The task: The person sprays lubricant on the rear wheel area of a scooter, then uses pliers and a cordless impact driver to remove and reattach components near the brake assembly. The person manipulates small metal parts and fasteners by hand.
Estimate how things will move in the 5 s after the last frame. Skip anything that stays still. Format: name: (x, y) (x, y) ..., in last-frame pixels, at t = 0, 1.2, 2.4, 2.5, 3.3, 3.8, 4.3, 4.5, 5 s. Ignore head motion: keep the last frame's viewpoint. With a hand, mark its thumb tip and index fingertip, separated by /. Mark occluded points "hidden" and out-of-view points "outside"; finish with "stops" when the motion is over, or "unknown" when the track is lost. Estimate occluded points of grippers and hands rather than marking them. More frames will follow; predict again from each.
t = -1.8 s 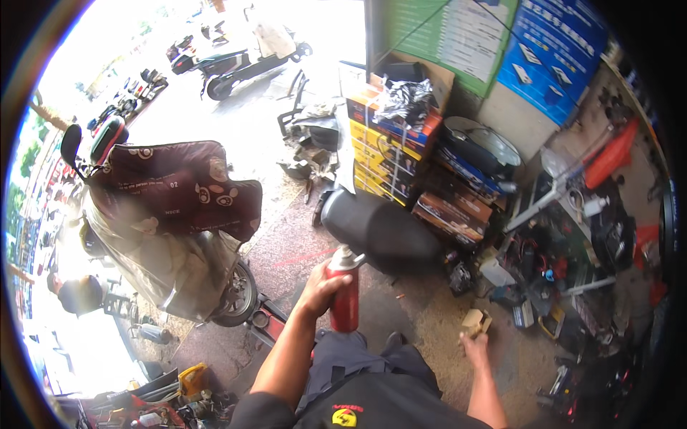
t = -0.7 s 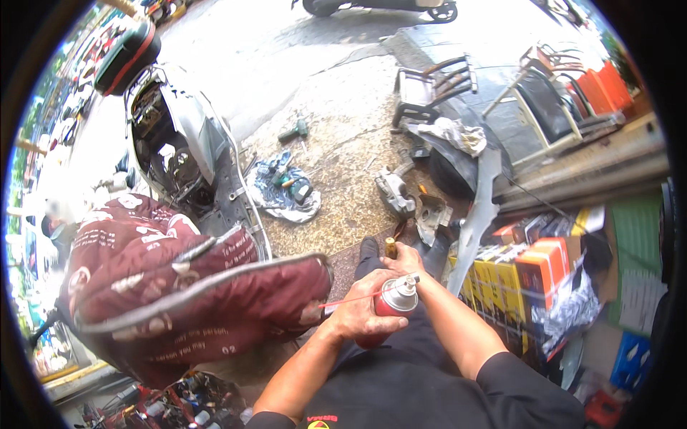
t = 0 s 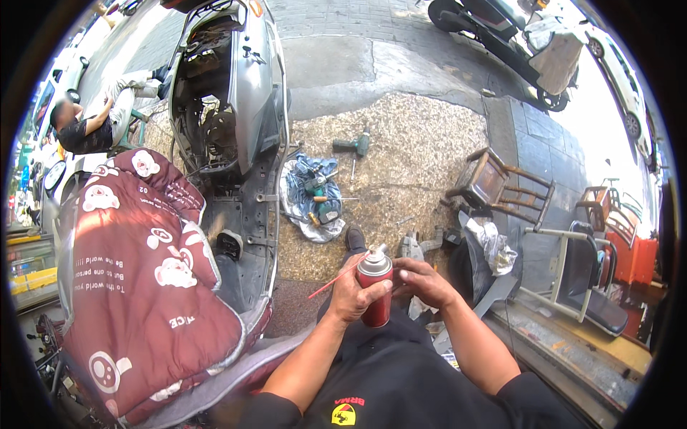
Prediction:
red spray can with straw: (375, 290) (390, 18) (288, 66) (286, 67) (281, 71) stops
deep metal socket: hidden (360, 60) (297, 58) stops
left hand: (386, 283)/(378, 261) (357, 59)/(360, 63) (302, 58)/(301, 59) stops
right hand: (399, 271)/(386, 264) (375, 12)/(377, 4) (279, 66)/(269, 58) (276, 67)/(267, 60) (273, 70)/(261, 63) stops

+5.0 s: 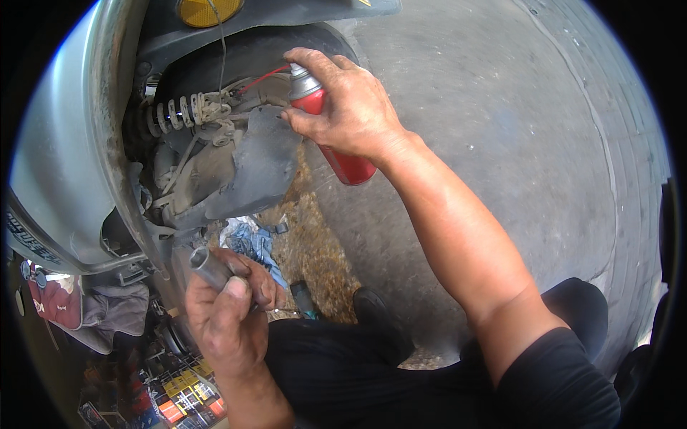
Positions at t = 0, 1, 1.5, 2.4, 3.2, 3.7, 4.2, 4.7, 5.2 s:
red spray can with straw: (330, 127) (271, 165) (263, 160) (297, 257) (311, 271) stops
deep metal socket: (211, 269) (203, 320) (193, 323) (314, 267) (268, 282) hidden hidden hidden hidden
deep metal socket: hidden hidden hidden hidden hidden (266, 288) (253, 255) stops
teal cordless impact wrench: (250, 270) (250, 270) (250, 270) (250, 270) (250, 270) (250, 270) (250, 270) (251, 268) (227, 304)
left hand: (233, 280)/(239, 262) (222, 336)/(227, 316) (212, 337)/(212, 318) (327, 270)/(305, 254) (274, 283)/(268, 287) (282, 286)/(279, 289) (255, 264)/(248, 278) (259, 263)/(243, 276) (215, 318)/(225, 308)
right hand: (293, 115)/(292, 56) (246, 163)/(226, 120) (241, 153)/(217, 116) (300, 272)/(284, 236) (340, 262)/(321, 222) (353, 246)/(341, 214) (362, 240)/(354, 211) (368, 235)/(361, 209) (363, 228)/(355, 201)

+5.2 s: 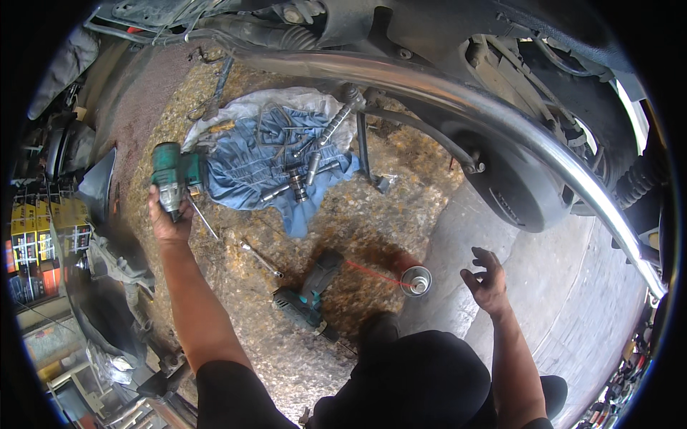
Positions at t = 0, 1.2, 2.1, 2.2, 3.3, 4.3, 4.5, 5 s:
deep metal socket: hidden (545, 225) (591, 227) (591, 228) (551, 233) (460, 248) (462, 248) hidden
teal cordless impact wrench: (174, 175) (579, 306) (571, 290) (569, 291) (534, 293) (486, 297) stops
left hand: (150, 185)/(172, 180) (563, 201)/(558, 192) (392, 238)/(375, 226) (318, 250)/(310, 241) (325, 306)/(318, 302) (262, 335)/(260, 335) (237, 328)/(232, 331) (166, 300)/(167, 301)
right hand: (462, 273)/(473, 248) (550, 287)/(551, 277) (565, 259)/(551, 249) (565, 260)/(551, 249) (545, 263)/(527, 256) (479, 267)/(472, 266) (481, 274)/(480, 267) (534, 256)/(540, 263)

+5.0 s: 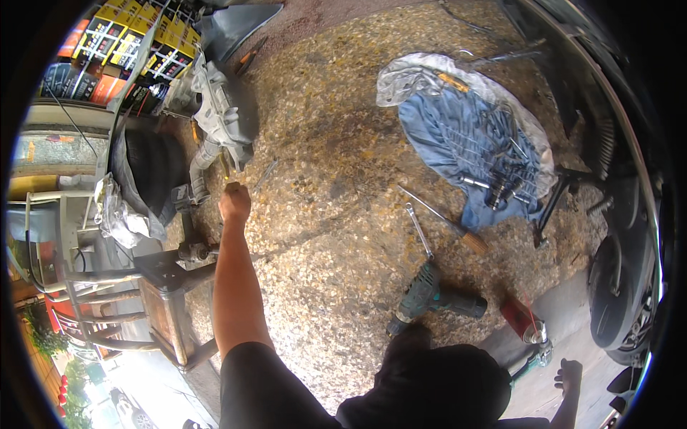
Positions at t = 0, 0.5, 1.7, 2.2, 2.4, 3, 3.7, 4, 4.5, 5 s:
deep metal socket: hidden hidden (544, 332) (544, 332) (544, 332) (544, 332) (544, 332) (544, 332) (544, 332) (563, 325)
yellow-handled pliers: (227, 166) (224, 166) (503, 317) (618, 381) (628, 365) (631, 352) (630, 363) (631, 355) (630, 348) (631, 345)
left hand: (241, 186)/(238, 187) (242, 177)/(238, 166) (465, 370)/(489, 298) unknown
right hand: (562, 360)/(560, 368) (573, 377)/(573, 380) (554, 335)/(546, 336) (620, 333)/(623, 322) (625, 323)/(629, 312) (627, 317)/(627, 315) (627, 319)/(630, 313) (628, 317)/(630, 311) (553, 350)/(548, 353) (532, 357)/(532, 352)

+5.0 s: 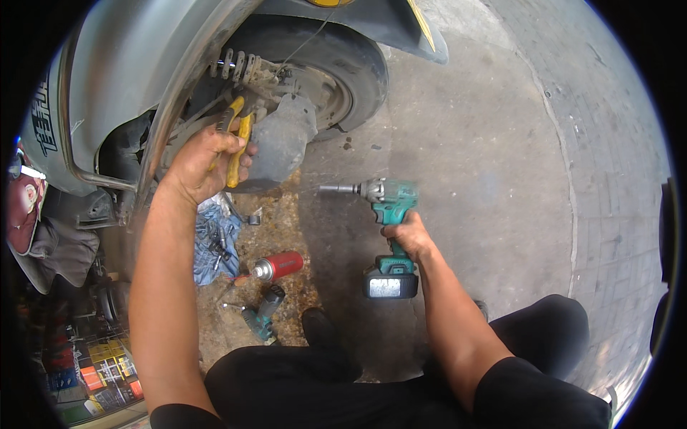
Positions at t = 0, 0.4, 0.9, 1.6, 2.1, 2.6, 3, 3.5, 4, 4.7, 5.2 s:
deep metal socket: (335, 189) (317, 77) (302, 75) (298, 73) (299, 76) (299, 75) (311, 78) (333, 213) (331, 231) stops
teal cordless impact wrench: (393, 225) (400, 121) (384, 115) (381, 116) (378, 125) (382, 120) (383, 129) (389, 226) (352, 212) stops
small metal nut: hidden hidden hidden hidden hidden hidden hidden hidden (286, 76) (310, 94) (320, 96)
left hand: (238, 141)/(248, 131) (235, 144)/(245, 127) (233, 145)/(240, 124) (232, 143)/(240, 125) (231, 143)/(243, 127) (231, 142)/(243, 124) (232, 142)/(244, 129) (232, 141)/(244, 128) (237, 141)/(247, 130) (221, 143)/(236, 129) (220, 138)/(224, 138)
right hand: (383, 227)/(387, 222) (373, 113)/(389, 131) (351, 116)/(377, 131) (352, 119)/(373, 129) (350, 123)/(366, 135) (352, 121)/(369, 129) (355, 128)/(366, 136) (370, 225)/(383, 218) (290, 72)/(296, 88) (316, 95)/(306, 94) (328, 93)/(311, 93)

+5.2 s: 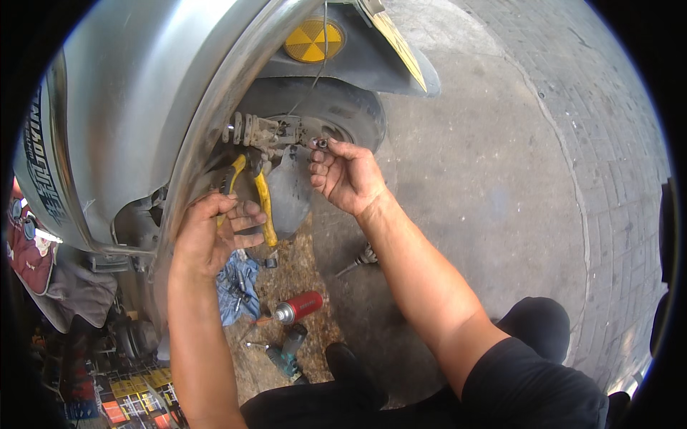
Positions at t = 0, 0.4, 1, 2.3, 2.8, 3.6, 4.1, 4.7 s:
yellow-handled pliers: (250, 191) (257, 178) (285, 221) (358, 313) stops
left hand: (229, 197)/(233, 197) (248, 188)/(258, 199) (224, 192)/(240, 213) (206, 189)/(196, 175) (210, 179)/(194, 168) (239, 155)/(234, 142) (228, 150)/(233, 147) (225, 145)/(227, 136)
right hand: (328, 139)/(312, 142) (276, 172)/(268, 184) (277, 233)/(285, 233) (257, 230)/(258, 221) (208, 176)/(211, 164) (237, 185)/(238, 173) (232, 180)/(228, 161) (236, 178)/(230, 163)

